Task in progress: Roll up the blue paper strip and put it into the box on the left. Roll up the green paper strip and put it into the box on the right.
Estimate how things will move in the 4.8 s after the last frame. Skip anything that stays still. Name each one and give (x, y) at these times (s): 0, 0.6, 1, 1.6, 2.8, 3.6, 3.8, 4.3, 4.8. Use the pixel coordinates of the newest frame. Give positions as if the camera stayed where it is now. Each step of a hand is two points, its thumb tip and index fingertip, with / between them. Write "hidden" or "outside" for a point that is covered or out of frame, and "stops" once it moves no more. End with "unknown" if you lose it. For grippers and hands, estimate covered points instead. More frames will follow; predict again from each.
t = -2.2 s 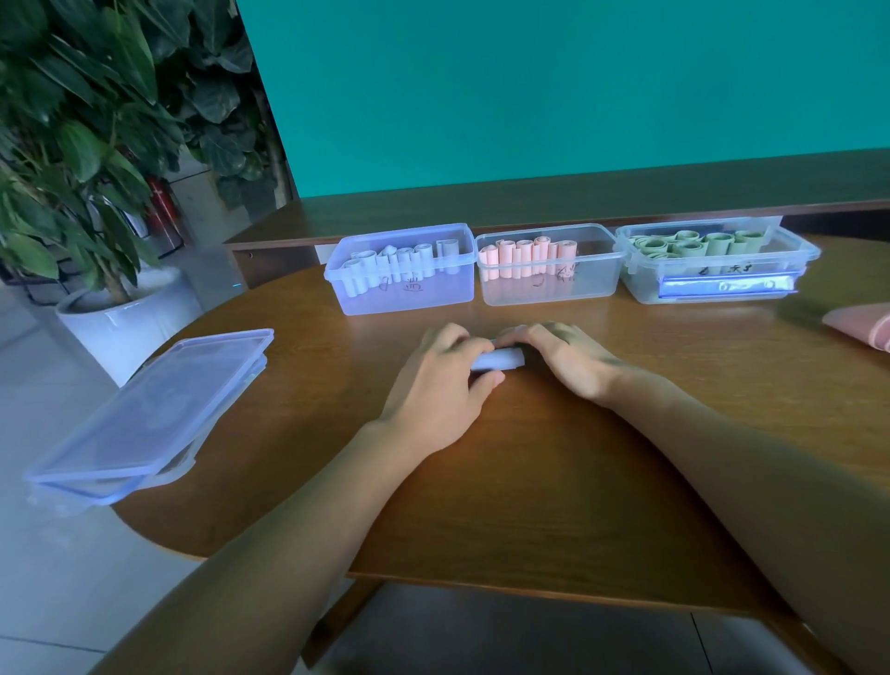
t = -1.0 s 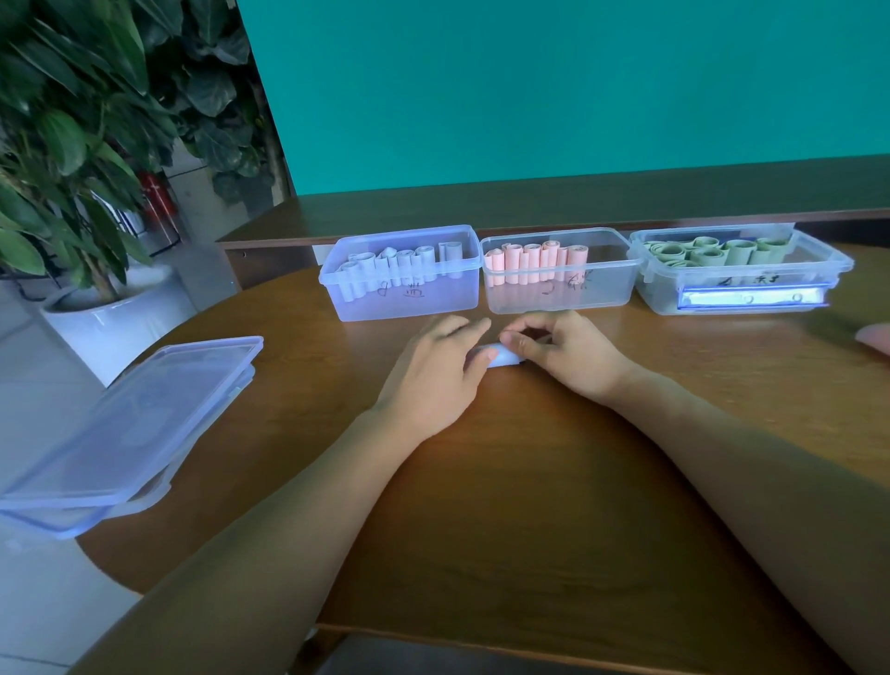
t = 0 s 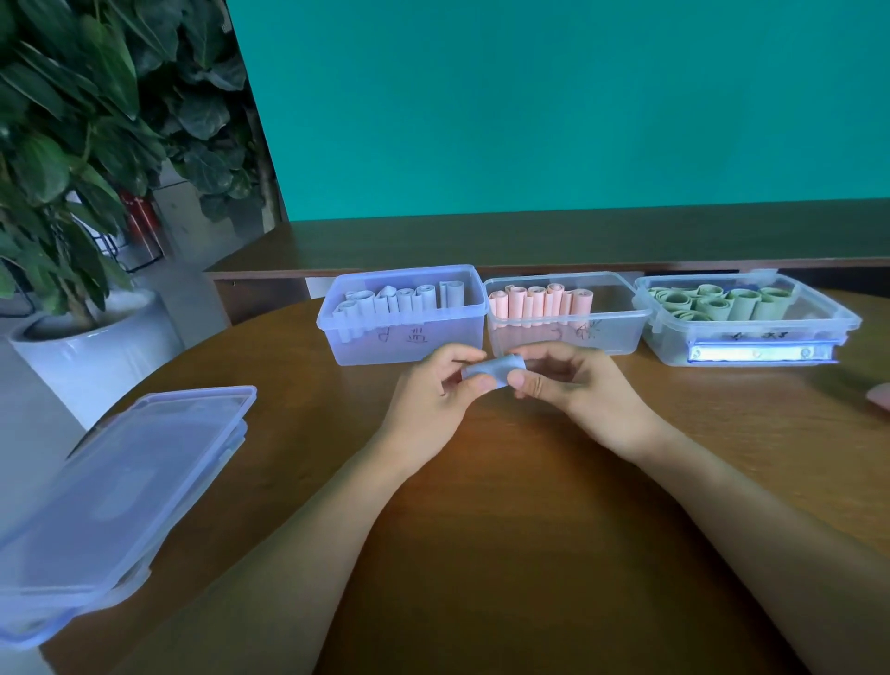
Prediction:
blue paper strip: (494, 369) (417, 266) (377, 301) (365, 307) (364, 308) hidden hidden hidden hidden
left hand: (489, 372)/(486, 356) (372, 318)/(357, 303) (338, 320)/(327, 304) (343, 325)/(326, 304) (348, 324)/(327, 299) (529, 384)/(499, 352) (714, 437)/(679, 396) outside outside
right hand: (517, 376)/(507, 361) (431, 264)/(432, 257) (375, 303)/(381, 295) (361, 306)/(376, 300) (358, 316)/(376, 301) (606, 379)/(609, 372) (823, 450)/(826, 468) outside outside

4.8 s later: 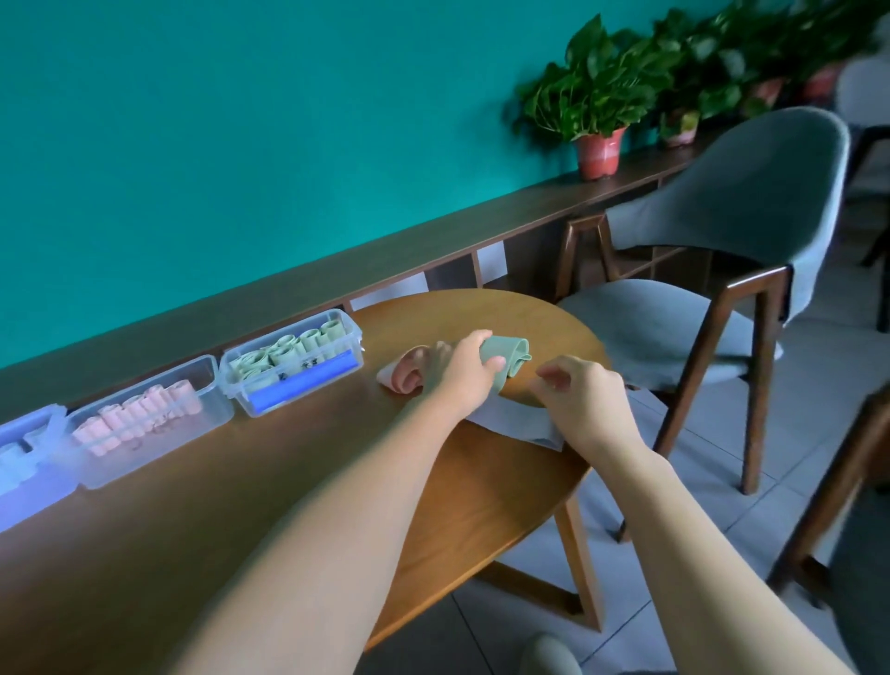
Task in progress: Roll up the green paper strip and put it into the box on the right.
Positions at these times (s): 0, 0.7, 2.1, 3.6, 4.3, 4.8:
green paper strip: (505, 353) (416, 296) outside (116, 623) (99, 648) outside
left hand: (502, 354)/(490, 336) (393, 259)/(393, 244) unknown
right hand: (541, 376)/(538, 370) (444, 357)/(450, 338) unknown

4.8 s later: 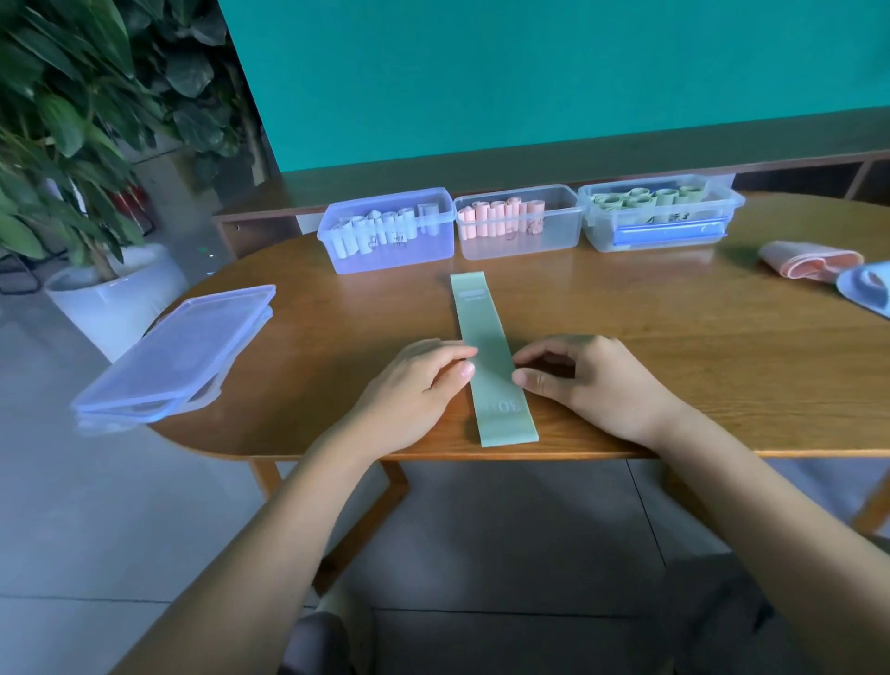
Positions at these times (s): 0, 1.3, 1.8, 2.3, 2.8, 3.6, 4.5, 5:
green paper strip: (491, 359) (487, 348) (487, 347) (489, 346) (488, 346) (487, 338) (483, 332) (481, 329)
left hand: (466, 360)/(474, 345) (494, 415)/(479, 420) (496, 426)/(504, 422) (500, 413)/(502, 412) (493, 403)/(495, 410) (501, 407)/(495, 399) (491, 382)/(490, 370) (490, 372)/(490, 357)
right hand: (518, 376)/(514, 365) (519, 422)/(527, 426) (523, 422)/(511, 421) (527, 424)/(519, 426) (522, 416)/(527, 417) (516, 409)/(525, 403) (514, 396)/(511, 382) (512, 370)/(506, 363)

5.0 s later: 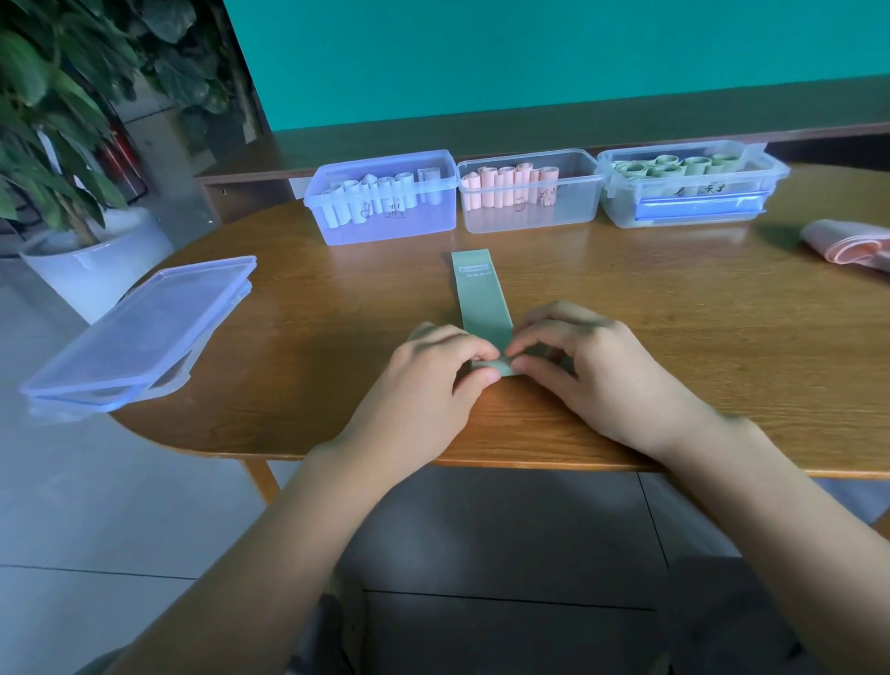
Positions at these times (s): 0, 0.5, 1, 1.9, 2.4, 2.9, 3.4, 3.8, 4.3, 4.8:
green paper strip: (484, 315) (484, 312) (481, 305) (481, 295) (481, 287) (480, 282) (477, 278) (477, 271) (474, 263) (473, 251)
left hand: (492, 365)/(493, 347) (488, 358)/(491, 337) (487, 343)/(487, 322) (483, 321)/(482, 301) (481, 307)/(477, 287) (475, 297)/(480, 275) (475, 290)/(473, 259) (470, 283)/(475, 261) (468, 270)/(470, 245) (469, 260)/(471, 235)
right hand: (518, 363)/(511, 355) (513, 363)/(505, 343) (513, 348)/(501, 332) (508, 329)/(500, 308) (506, 317)/(495, 295) (504, 302)/(493, 280) (497, 292)/(487, 265) (493, 281)/(482, 255) (489, 271)/(476, 239) (483, 260)/(471, 228)

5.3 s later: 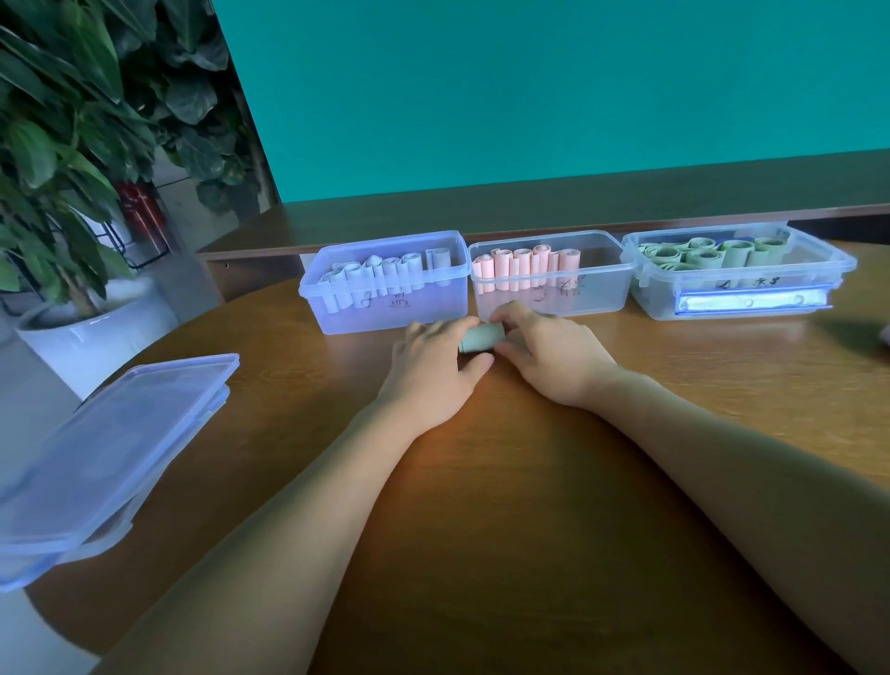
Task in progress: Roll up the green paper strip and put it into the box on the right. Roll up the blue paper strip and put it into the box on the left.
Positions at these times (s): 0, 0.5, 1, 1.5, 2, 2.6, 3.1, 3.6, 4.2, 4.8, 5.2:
green paper strip: (481, 338) (515, 340) (748, 310) (765, 229) (728, 260) (717, 262) (743, 255) hidden hidden hidden hidden
blue paper strip: outside outside outside outside outside outside outside outside outside (795, 368) (577, 488)
left hand: (487, 347)/(481, 313) (525, 350)/(521, 330) (757, 324)/(708, 299) (722, 266)/(678, 242) (714, 264)/(679, 254) (716, 266)/(675, 250) (712, 268)/(675, 249) outside outside outside unknown
right hand: (498, 339)/(493, 318) (538, 336)/(529, 322) (786, 311)/(774, 291) (778, 219)/(784, 206) (731, 270)/(735, 267) (722, 270)/(723, 262) (754, 254)/(746, 249) outside outside outside unknown

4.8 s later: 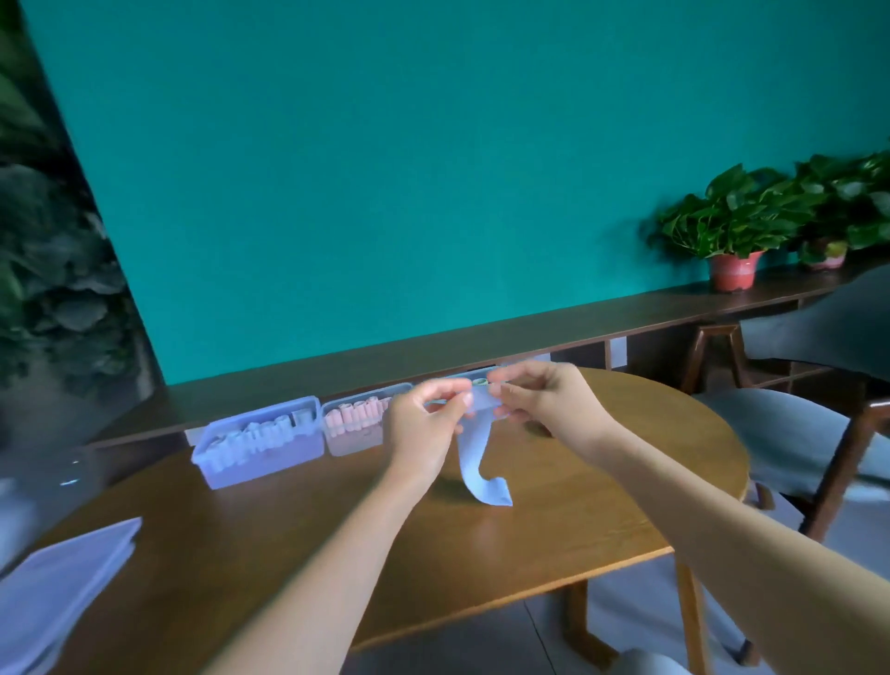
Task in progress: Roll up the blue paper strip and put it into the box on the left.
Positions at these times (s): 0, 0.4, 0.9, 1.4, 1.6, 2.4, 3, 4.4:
blue paper strip: (473, 448) (351, 526) (351, 575) (363, 565) (360, 555) (335, 533) (337, 533) (335, 525)
left hand: (465, 395)/(469, 385) (311, 420)/(317, 411) (297, 467)/(297, 475) (311, 463)/(311, 466) (315, 473)/(304, 462) (319, 613)/(317, 607) (315, 588)/(306, 594) (323, 580)/(325, 577)
right hand: (496, 388)/(492, 384) (338, 430)/(342, 403) (311, 463)/(315, 472) (333, 456)/(336, 462) (342, 466)/(345, 476) (334, 615)/(334, 604) (334, 588)/(349, 584) (333, 578)/(338, 575)

